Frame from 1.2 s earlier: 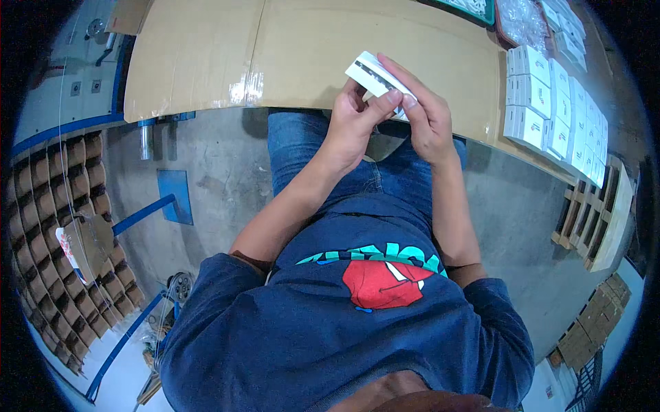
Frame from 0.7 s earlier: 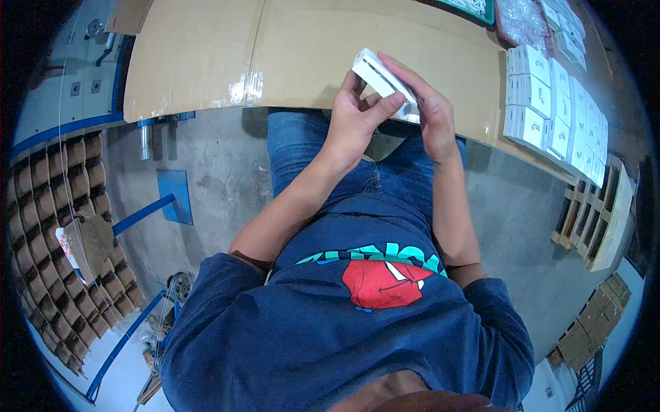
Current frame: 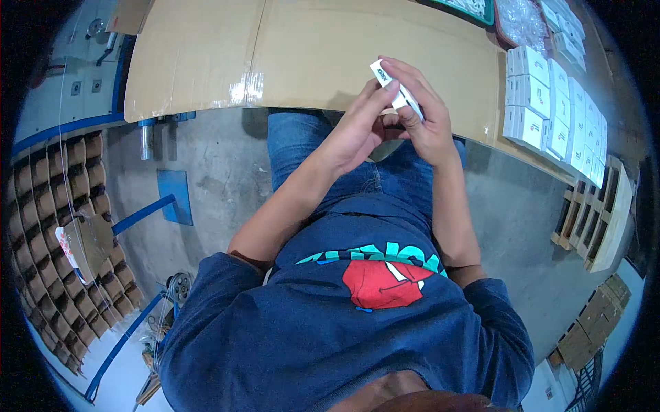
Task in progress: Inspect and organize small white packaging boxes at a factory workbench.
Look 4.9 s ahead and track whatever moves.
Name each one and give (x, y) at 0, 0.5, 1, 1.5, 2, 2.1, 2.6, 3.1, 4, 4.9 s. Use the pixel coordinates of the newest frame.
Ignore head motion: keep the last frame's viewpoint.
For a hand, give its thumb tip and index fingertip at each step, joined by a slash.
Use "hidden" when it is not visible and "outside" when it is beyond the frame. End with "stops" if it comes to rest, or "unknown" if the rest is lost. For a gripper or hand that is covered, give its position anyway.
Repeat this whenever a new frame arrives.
small white packaging box: (397, 89) (395, 90) (395, 90) (386, 88) (378, 79) (372, 74) (373, 76) (377, 76) (385, 86) (387, 88)
left hand: (382, 78)/(402, 84) (390, 83)/(409, 90) (390, 82)/(410, 91) (353, 65)/(388, 75) (357, 67)/(392, 76) (355, 65)/(392, 76) (367, 73)/(381, 72) (378, 77)/(377, 68) (392, 89)/(379, 64) (398, 104)/(358, 58)
right hand: (399, 108)/(387, 66) (409, 101)/(391, 66) (419, 100)/(390, 66) (448, 79)/(425, 75) (422, 85)/(412, 77) (414, 91)/(407, 74) (402, 96)/(399, 75) (406, 94)/(401, 74) (414, 104)/(406, 79) (413, 102)/(405, 70)

